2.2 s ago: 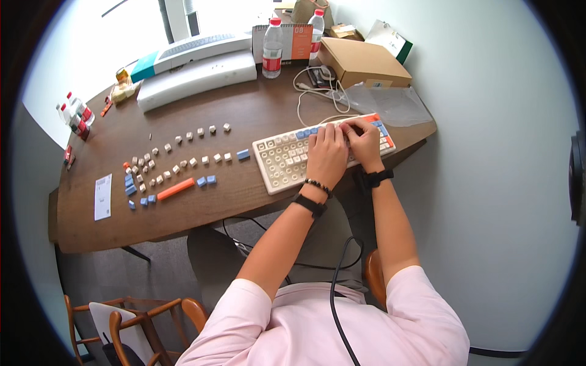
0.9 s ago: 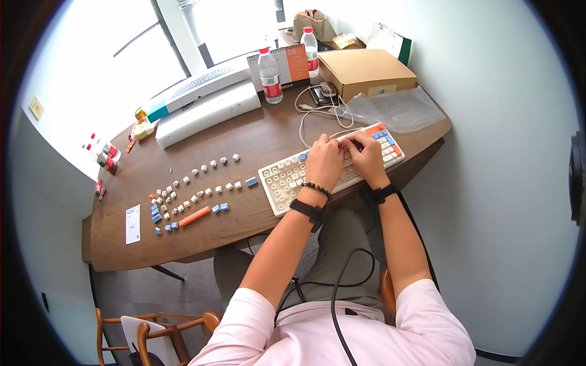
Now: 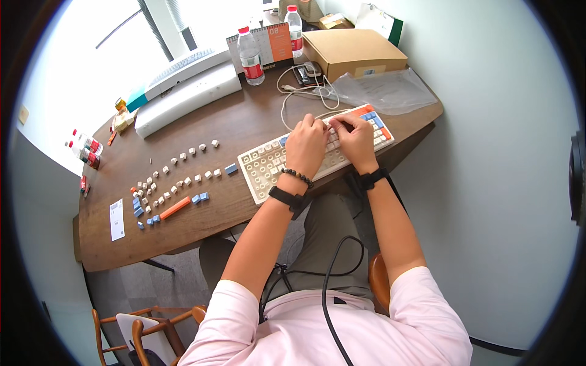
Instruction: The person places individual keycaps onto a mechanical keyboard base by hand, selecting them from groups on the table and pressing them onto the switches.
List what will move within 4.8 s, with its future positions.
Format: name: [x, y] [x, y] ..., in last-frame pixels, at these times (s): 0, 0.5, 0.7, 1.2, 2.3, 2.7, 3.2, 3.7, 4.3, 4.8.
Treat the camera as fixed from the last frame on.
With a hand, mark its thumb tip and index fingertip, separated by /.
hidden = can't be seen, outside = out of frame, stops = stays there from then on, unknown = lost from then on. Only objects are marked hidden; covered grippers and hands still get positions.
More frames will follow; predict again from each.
cream keycap: [328, 127] [329, 127] [323, 127] [229, 128] [225, 137] stops
left hand: [327, 131]/[321, 130] [328, 132]/[322, 130] [326, 132]/[320, 131] [233, 130]/[231, 127] [269, 135]/[268, 131] [327, 134]/[325, 128] [330, 134]/[326, 131] [329, 130]/[326, 129] stops
right hand: [331, 121]/[331, 120] [335, 121]/[334, 120] [334, 120]/[334, 120] [334, 119]/[336, 119] [341, 115]/[342, 115] [339, 126]/[337, 123] [336, 131]/[337, 131] [331, 125]/[332, 125] [333, 123]/[332, 124] [337, 120]/[335, 122]

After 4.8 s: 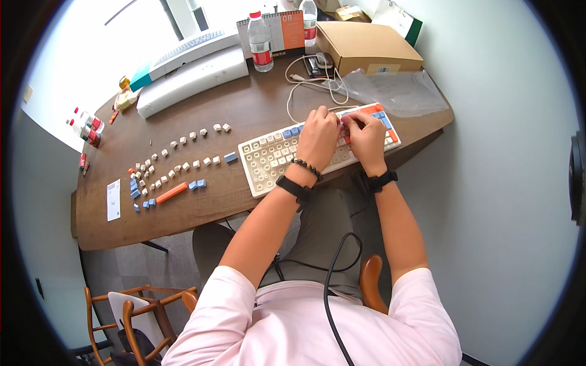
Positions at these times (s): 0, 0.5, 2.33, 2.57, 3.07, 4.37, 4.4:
cream keycap: [341, 120] [338, 118] [330, 115] [254, 109] [235, 126] [242, 124] [242, 124]
left hand: [339, 125]/[334, 123] [337, 125]/[334, 121] [332, 115]/[328, 110] [258, 108]/[257, 104] [242, 124]/[240, 121] [282, 166]/[276, 155] [282, 166]/[276, 156]
right hand: [345, 116]/[342, 118] [345, 115]/[343, 116] [350, 114]/[350, 119] [349, 113]/[350, 118] [346, 117]/[347, 121] [292, 156]/[286, 153] [291, 156]/[286, 153]

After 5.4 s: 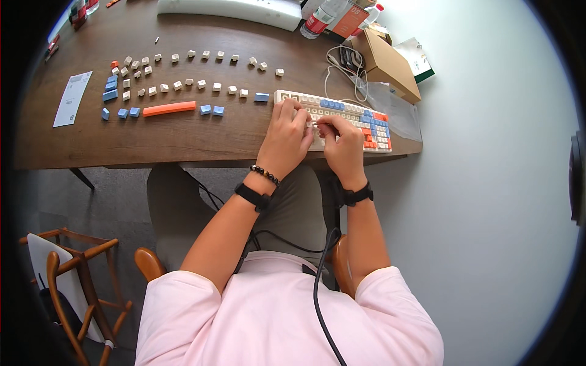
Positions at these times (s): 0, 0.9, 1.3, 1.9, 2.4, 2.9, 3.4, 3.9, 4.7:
cream keycap: hidden [310, 125] [310, 125] [310, 125] [310, 125] [310, 125] [309, 124] [245, 88] [142, 75]
left hand: [308, 129]/[307, 120] [305, 131]/[305, 121] [302, 131]/[302, 122] [302, 133]/[302, 124] [304, 130]/[302, 121] [305, 131]/[302, 123] [303, 132]/[302, 121] [243, 96]/[244, 82] [148, 79]/[147, 69]

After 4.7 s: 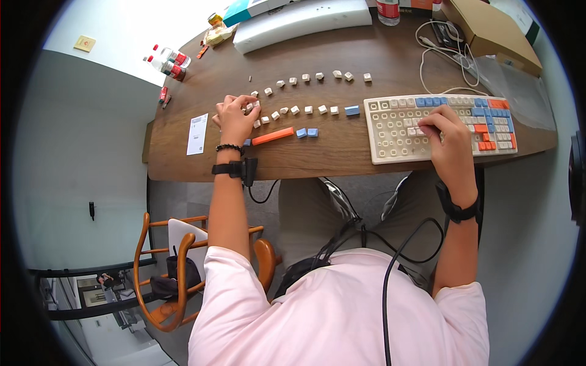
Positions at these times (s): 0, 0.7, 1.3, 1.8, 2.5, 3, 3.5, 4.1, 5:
left hand: [257, 108]/[254, 101] [380, 135]/[380, 125] [410, 138]/[409, 127] [411, 139]/[411, 125] [412, 141]/[412, 129] [410, 142]/[413, 130] [410, 140]/[410, 130] [409, 141]/[409, 126] [411, 146]/[414, 130]
right hand: [427, 126]/[427, 123] [427, 126]/[427, 123] [425, 127]/[423, 124] [419, 130]/[420, 127] [428, 131]/[430, 128] [429, 132]/[429, 127] [437, 136]/[430, 127] [424, 138]/[417, 129] [432, 135]/[435, 132]

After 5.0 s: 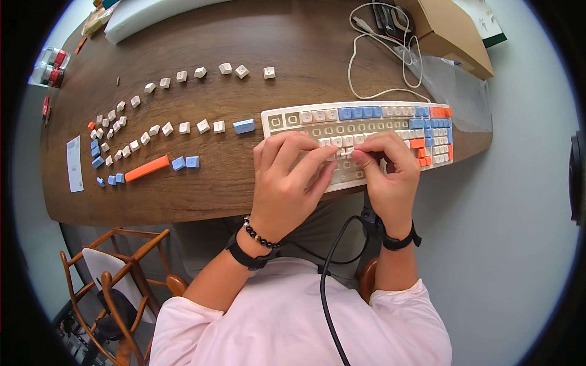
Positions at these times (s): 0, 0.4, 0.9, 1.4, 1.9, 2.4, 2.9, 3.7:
cream keycap: [335, 154] [335, 154] [330, 154] [314, 162] [124, 115] [132, 120] [123, 127] [123, 127]
left hand: [327, 167]/[334, 151] [324, 165]/[331, 152] [325, 162]/[328, 150] [303, 163]/[304, 155] [127, 116]/[124, 110] [136, 117]/[134, 111] [205, 175]/[207, 169] [334, 174]/[337, 157]
right hand: [356, 153]/[362, 150] [354, 159]/[361, 156] [353, 153]/[359, 150] [357, 152]/[361, 150] [354, 154]/[361, 153] [364, 158]/[370, 157] [370, 158]/[374, 151] [369, 156]/[371, 151]

